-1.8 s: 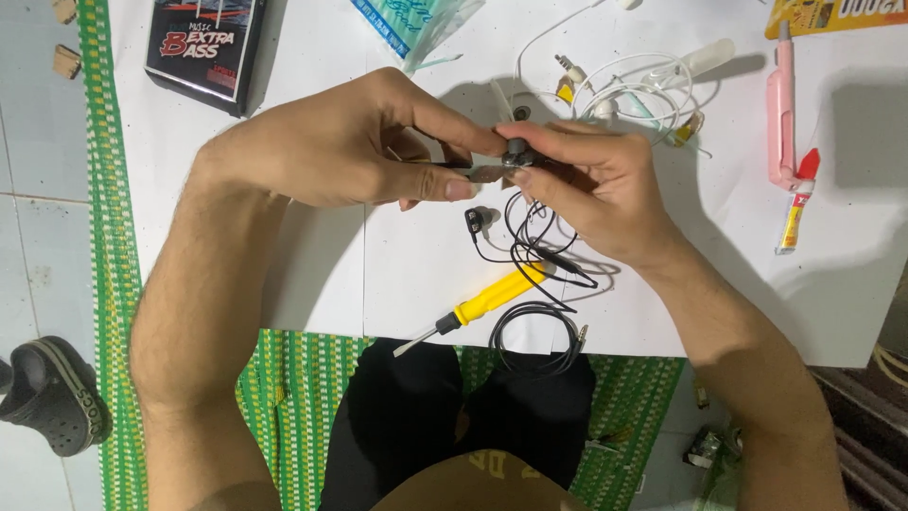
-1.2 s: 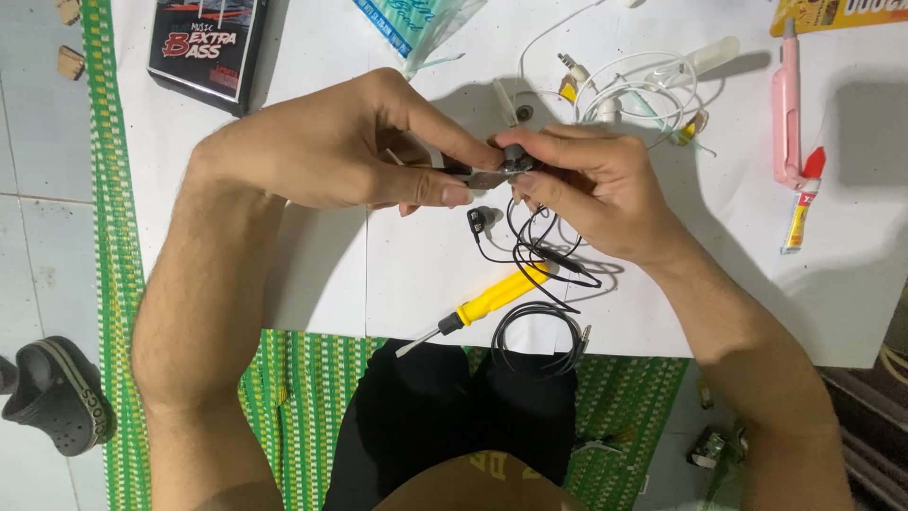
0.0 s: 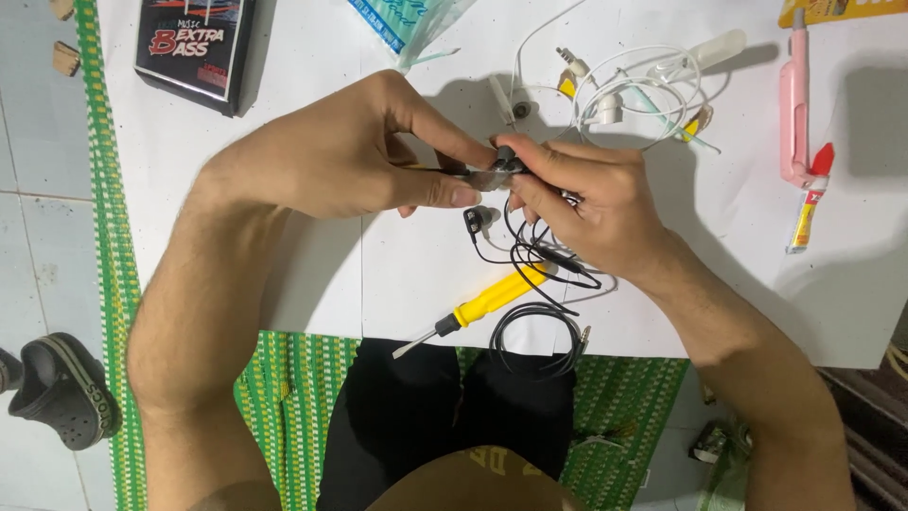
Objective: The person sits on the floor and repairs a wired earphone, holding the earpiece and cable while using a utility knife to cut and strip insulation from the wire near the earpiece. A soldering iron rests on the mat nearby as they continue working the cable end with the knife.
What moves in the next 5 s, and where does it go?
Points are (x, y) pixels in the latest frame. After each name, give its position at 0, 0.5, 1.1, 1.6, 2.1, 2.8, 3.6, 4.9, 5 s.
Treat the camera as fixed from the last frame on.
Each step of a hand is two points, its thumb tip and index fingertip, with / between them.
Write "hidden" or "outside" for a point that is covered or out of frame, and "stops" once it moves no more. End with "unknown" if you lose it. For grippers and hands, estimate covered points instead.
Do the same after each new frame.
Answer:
yellow and black utility knife: (440, 172) (436, 170) (438, 172) (437, 171) (431, 172) (419, 168) (417, 175) (428, 179) (432, 178)
left hand: (467, 209)/(497, 180) (476, 207)/(498, 177) (483, 208)/(502, 185) (483, 208)/(502, 192) (473, 212)/(501, 190) (462, 215)/(497, 192) (446, 226)/(495, 201) (472, 221)/(504, 190) (476, 222)/(505, 188)
right hand: (516, 185)/(501, 146) (521, 183)/(503, 144) (528, 184)/(504, 145) (529, 184)/(505, 145) (526, 193)/(506, 149) (527, 199)/(510, 154) (522, 205)/(508, 163) (518, 198)/(499, 161) (522, 196)/(501, 157)

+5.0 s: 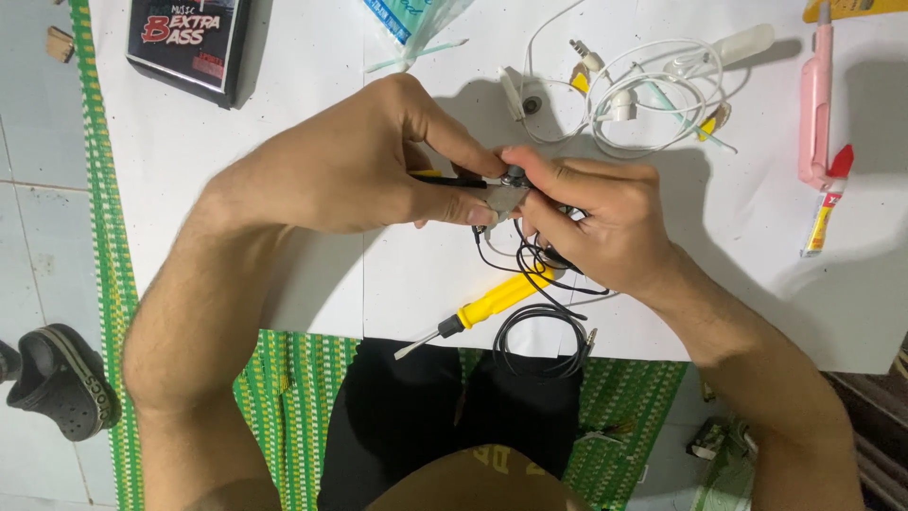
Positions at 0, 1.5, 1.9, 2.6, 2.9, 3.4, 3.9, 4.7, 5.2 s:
yellow and black utility knife: (437, 179) (434, 185) (440, 168) (446, 162) (443, 149) (441, 164) (439, 163) (428, 167) (435, 176)
black wired earphones: (538, 261) (549, 266) (550, 260) (558, 258) (560, 258) (562, 253) (561, 257) (552, 258) (548, 254)
left hand: (483, 224)/(512, 189) (513, 216)/(533, 192) (520, 199)/(550, 180) (516, 184)/(559, 107) (511, 177)/(544, 121) (511, 205)/(541, 164) (508, 190)/(552, 153) (499, 207)/(538, 183) (496, 217)/(529, 180)
right hand: (529, 195)/(508, 156) (546, 185)/(545, 127) (548, 178)/(543, 115) (567, 156)/(563, 75) (558, 161)/(563, 98) (556, 167)/(557, 106) (564, 160)/(566, 100) (551, 176)/(554, 134) (552, 176)/(557, 153)

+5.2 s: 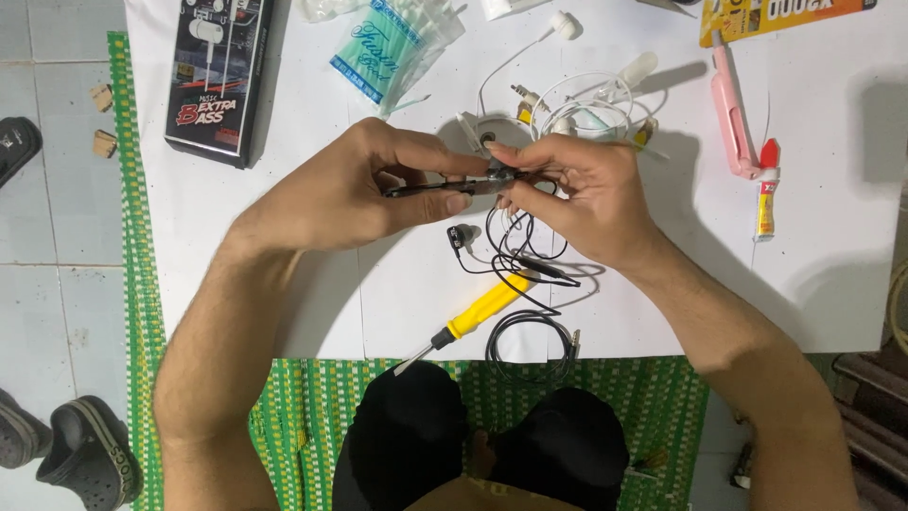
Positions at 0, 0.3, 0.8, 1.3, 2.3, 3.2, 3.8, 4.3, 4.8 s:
yellow and black utility knife: (411, 189) (411, 191) (409, 198) (401, 206) (400, 202) (406, 206) (410, 208) (405, 210) (405, 216)
black wired earphones: (519, 258) (518, 258) (519, 262) (522, 267) (520, 265) (520, 267) (520, 269) (523, 273) (527, 282)
left hand: (462, 218)/(486, 186) (462, 218)/(486, 187) (462, 232)/(486, 202) (450, 245)/(486, 217) (450, 242)/(483, 211) (461, 242)/(486, 208) (467, 242)/(491, 213) (455, 252)/(493, 220) (450, 266)/(488, 237)
right hand: (515, 194)/(513, 173) (514, 198)/(514, 178) (506, 211)/(509, 190) (513, 231)/(515, 207) (516, 225)/(516, 201) (515, 219)/(525, 201) (508, 218)/(521, 198) (518, 239)/(525, 217) (530, 255)/(531, 231)

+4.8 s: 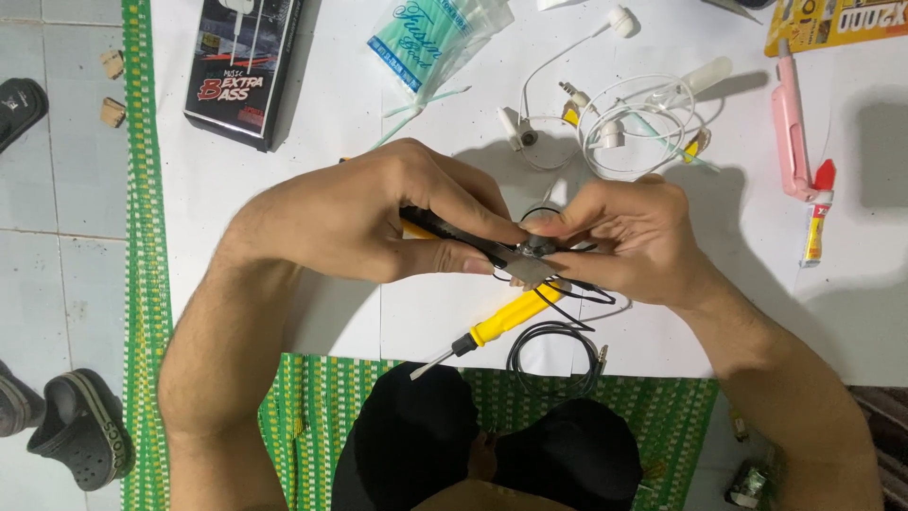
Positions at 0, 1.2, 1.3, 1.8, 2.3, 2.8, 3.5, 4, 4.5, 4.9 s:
yellow and black utility knife: (428, 224) (474, 184) (485, 200) (525, 189) (575, 135) (552, 197) (613, 179) (618, 192) (601, 203) (604, 207)
black wired earphones: (550, 292) (552, 280) (551, 281) (556, 288) (546, 286) (544, 291) (558, 316) stops
left hand: (476, 282)/(521, 253) (496, 173)/(496, 143) (494, 173)/(493, 137) (519, 172)/(500, 155) (539, 180)/(552, 137) (539, 177)/(559, 161) (470, 131)/(491, 108) (532, 187)/(541, 162) (563, 226)/(551, 228) (555, 223)/(551, 232)
right hand: (554, 262)/(560, 239) (553, 199)/(548, 141) (560, 196)/(564, 139) (555, 179)/(557, 121) (597, 143)/(583, 93) (559, 162)/(560, 128) (600, 178)/(576, 143) (582, 191)/(591, 172) (569, 196)/(568, 179) (569, 184)/(568, 175)

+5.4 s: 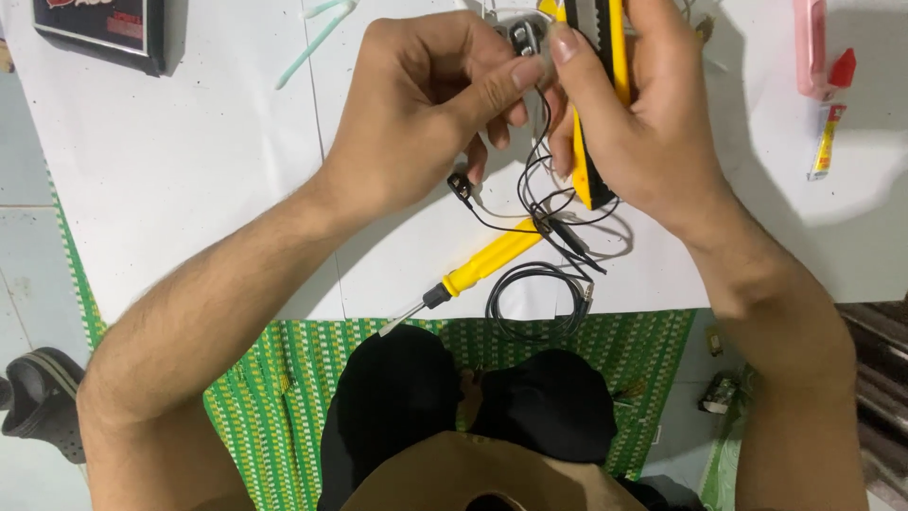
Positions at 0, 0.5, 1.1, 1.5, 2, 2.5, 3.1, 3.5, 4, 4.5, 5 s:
yellow and black utility knife: (602, 71) (607, 69) (595, 81) (603, 80) (612, 81) (604, 80) (587, 92) (575, 105) (569, 110) stops
black wired earphones: (541, 210) (544, 209) (546, 209) (542, 208) (542, 207) (545, 205) (556, 206) stops
left hand: (529, 78)/(518, 103) (545, 98)/(521, 118) (552, 107)/(551, 147) (557, 125)/(541, 128) (541, 116)/(524, 89) (541, 97)/(533, 116) (520, 71)/(506, 100) (512, 62)/(497, 86) (513, 64)/(498, 87) (507, 59)/(492, 85) (510, 62)/(489, 78)
right hand: (559, 51)/outside (557, 38)/(552, 18) (554, 46)/(536, 34) (565, 41)/(551, 30) (578, 25)/(568, 30) (565, 39)/(556, 35) (541, 81)/(544, 76) (539, 120)/(538, 113) (536, 126)/(529, 119) stops

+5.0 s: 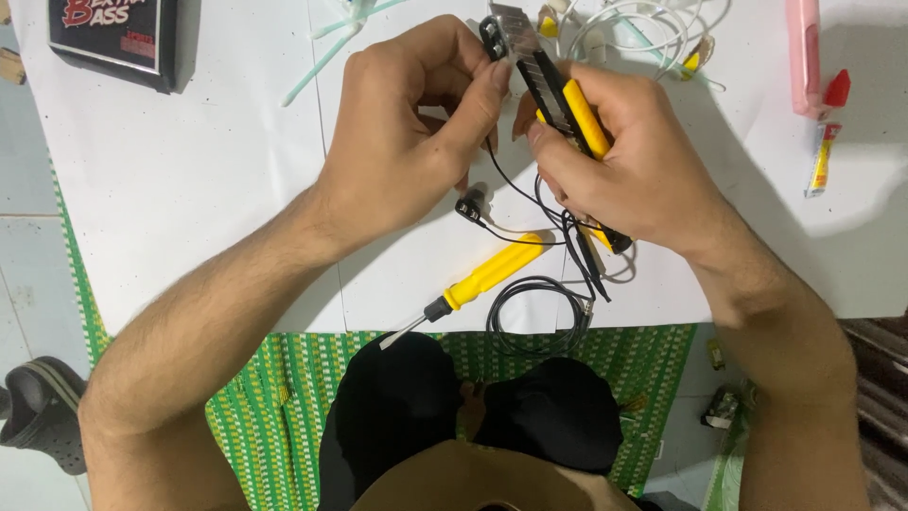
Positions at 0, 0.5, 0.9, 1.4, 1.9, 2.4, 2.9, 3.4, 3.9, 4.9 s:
left hand: (509, 84)/(489, 99) (513, 88)/(499, 116) (508, 75)/(502, 118) (498, 73)/(482, 80) (504, 72)/(512, 41) (495, 84)/(524, 45) (495, 61)/(519, 14) (496, 61)/outside (497, 58)/(512, 4) (504, 65)/(519, 11)
right hand: (535, 142)/(532, 139) (532, 126)/(517, 42) (535, 131)/(510, 84) (529, 129)/(504, 85) (529, 117)/(499, 83) (535, 116)/(517, 100) (528, 126)/(525, 127) (531, 120)/(527, 124) (527, 131)/(527, 136) (526, 135)/(521, 134)

